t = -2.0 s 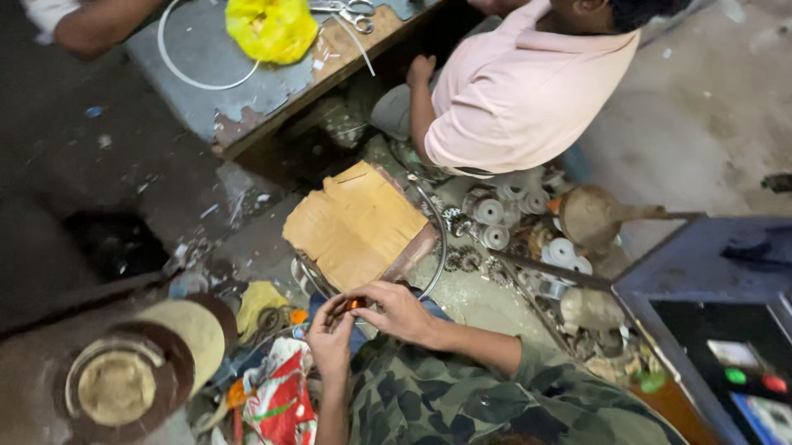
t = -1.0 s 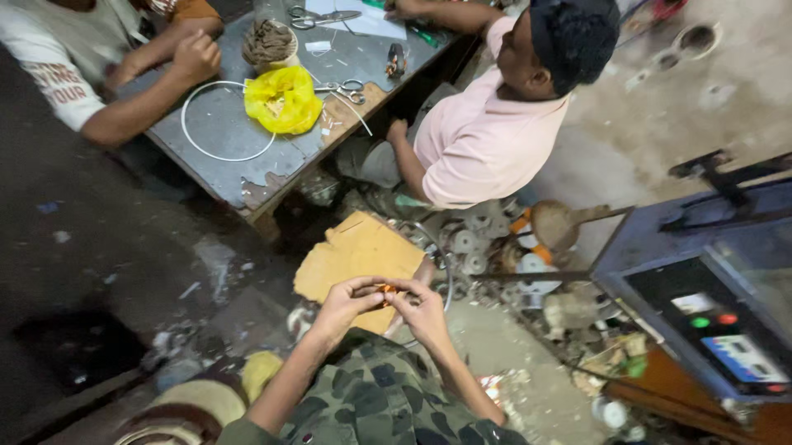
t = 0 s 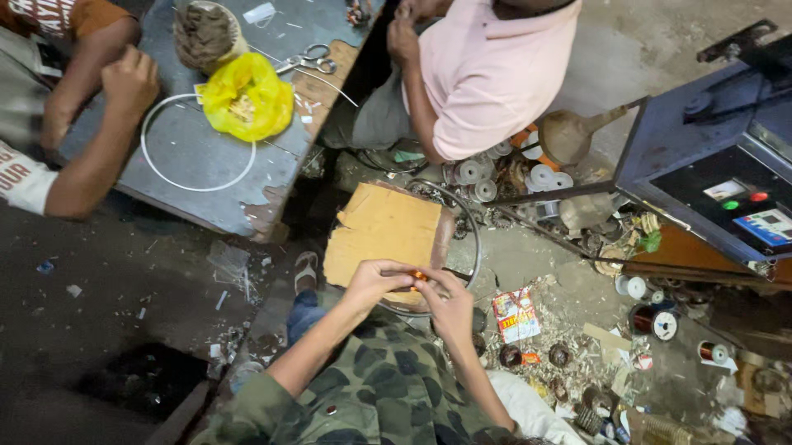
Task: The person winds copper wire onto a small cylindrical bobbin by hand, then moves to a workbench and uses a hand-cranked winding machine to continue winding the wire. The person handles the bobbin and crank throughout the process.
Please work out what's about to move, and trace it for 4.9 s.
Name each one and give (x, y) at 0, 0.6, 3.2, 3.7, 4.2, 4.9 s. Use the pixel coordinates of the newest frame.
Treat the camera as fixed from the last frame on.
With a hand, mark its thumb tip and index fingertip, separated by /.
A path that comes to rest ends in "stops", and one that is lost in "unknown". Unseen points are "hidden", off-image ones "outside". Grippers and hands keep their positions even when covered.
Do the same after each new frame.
right hand: (417, 286)/(422, 271) (422, 284)/(428, 271) (474, 189)/(474, 186) (489, 280)/(487, 274) (496, 393)/(495, 386) (580, 376)/(578, 373)

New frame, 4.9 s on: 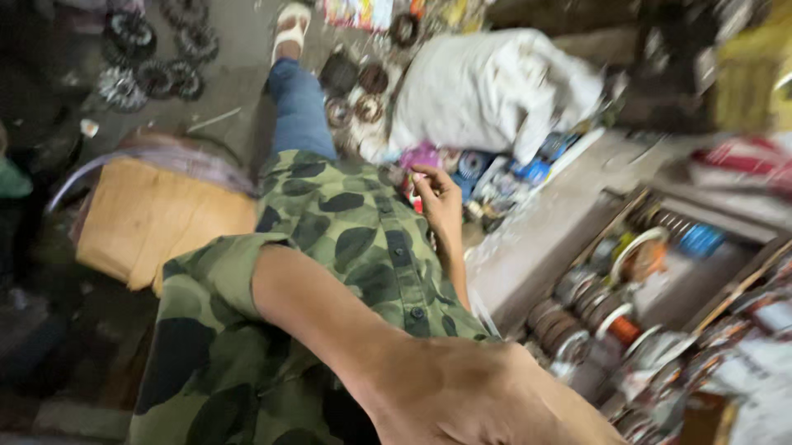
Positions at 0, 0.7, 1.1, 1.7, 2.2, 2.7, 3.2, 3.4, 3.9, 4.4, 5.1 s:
right hand: (417, 174)/(416, 166) outside outside outside unknown

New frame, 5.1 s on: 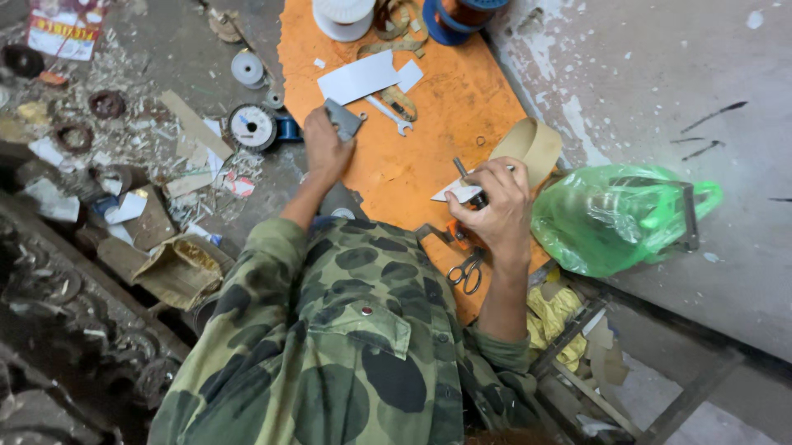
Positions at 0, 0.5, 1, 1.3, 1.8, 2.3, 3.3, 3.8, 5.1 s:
white square plate with hole: (458, 192) (464, 194) (476, 201) (470, 203) (469, 196) (473, 197) (480, 191) (478, 199) (485, 197)
dark square plate with hole: (343, 120) (463, 151) (475, 191) (465, 190) (465, 181) (470, 183) (478, 179) (476, 186) (481, 186)
small metal nut: (363, 116) (363, 116) (363, 116) (363, 116) (405, 138) (453, 163) (455, 172) (456, 176) hidden
left hand: (356, 135)/(325, 107) (453, 147)/(464, 147) (470, 191)/(479, 179) (448, 183)/(455, 171) (366, 129)/(365, 120) (448, 162)/(453, 163) (466, 163)/(474, 157) (454, 169)/(447, 161) (480, 184)/(486, 163)
right hand: (453, 195)/(470, 183) (451, 200)/(472, 186) (449, 206)/(495, 162) (446, 205)/(483, 168) (447, 200)/(483, 168) (446, 201)/(486, 168) (454, 193)/(497, 160) (452, 203)/(490, 173) (461, 198)/(498, 169)

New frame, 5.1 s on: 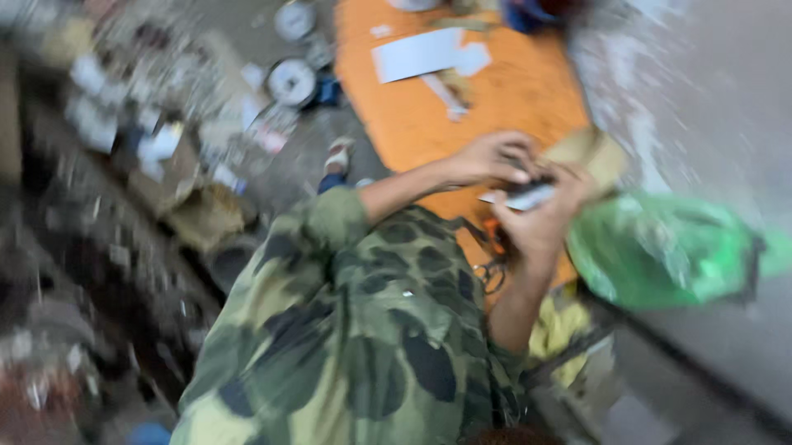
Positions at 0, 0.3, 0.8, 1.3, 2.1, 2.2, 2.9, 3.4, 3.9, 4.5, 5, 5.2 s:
white square plate with hole: (527, 198) (531, 197) (534, 196) (537, 194) (539, 197) (540, 199) (544, 200) (538, 197) (541, 190) stops
small metal nut: hidden hidden (529, 165) (531, 163) (531, 167) (531, 169) (530, 185) (526, 183) (521, 177) (521, 178) (536, 173) (536, 173)
left hand: (521, 180)/(532, 158) (550, 175)/(556, 160) (543, 174)/(542, 154) (543, 175)/(541, 167) (534, 179)/(539, 172) (534, 180)/(538, 173) (512, 185)/(522, 183) (502, 183)/(512, 182) (497, 168)/(511, 170) (487, 164)/(496, 156) (464, 261)/(465, 263) (505, 149)/(505, 158)
right hand: (499, 193)/(548, 169) (515, 188)/(562, 165) (519, 189)/(566, 165) (518, 189)/(565, 166) (516, 191)/(565, 167) (515, 191)/(565, 166) (507, 222)/(557, 204) (520, 214)/(539, 204) (540, 240)/(555, 220) (465, 258)/(476, 245) (487, 293)/(482, 288) (566, 259)/(576, 252)

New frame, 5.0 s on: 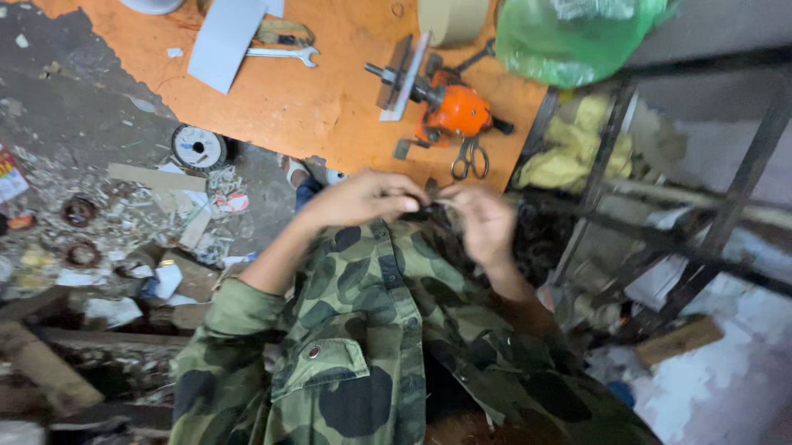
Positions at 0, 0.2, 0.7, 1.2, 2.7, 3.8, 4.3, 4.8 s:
left hand: (411, 192)/(418, 188) (349, 67)/(360, 72) (372, 100)/(372, 93) (372, 82)/(373, 73) (380, 41)/(387, 33) (389, 42)/(399, 61) (390, 42)/(398, 66) (389, 28)/(395, 60)
right hand: (457, 196)/(452, 195) (483, 115)/(485, 102) (441, 73)/(427, 55) (438, 75)/(429, 57) (377, 147)/(379, 131) (428, 95)/(442, 60) (430, 98)/(442, 79) (418, 164)/(405, 143)

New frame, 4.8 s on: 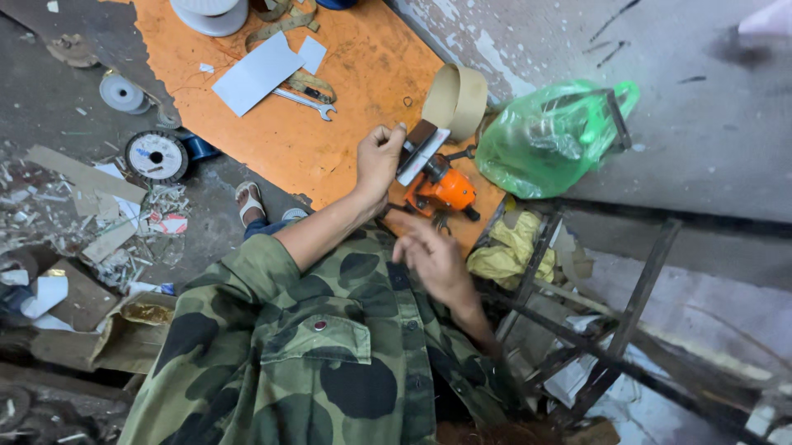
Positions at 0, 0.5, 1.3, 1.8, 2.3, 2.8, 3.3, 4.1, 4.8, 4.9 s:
white square plate with hole: (424, 156) (420, 154) (423, 154) (423, 152) (422, 145) (422, 140) stops
left hand: (402, 125)/(399, 149) (395, 190)/(393, 150) (365, 205)/(368, 205) (365, 199)/(365, 200) (368, 189)/(367, 186) (369, 185)/(368, 185) (373, 183)/(372, 181) stops
right hand: (407, 234)/(398, 214) (370, 228)/(371, 217) (444, 254)/(451, 243) (477, 214)/(483, 194) (477, 245)/(468, 229) (478, 220)/(469, 199) (496, 226)/(486, 213) (476, 210)/(477, 209) (476, 239)/(467, 223) (495, 240)/(483, 227)

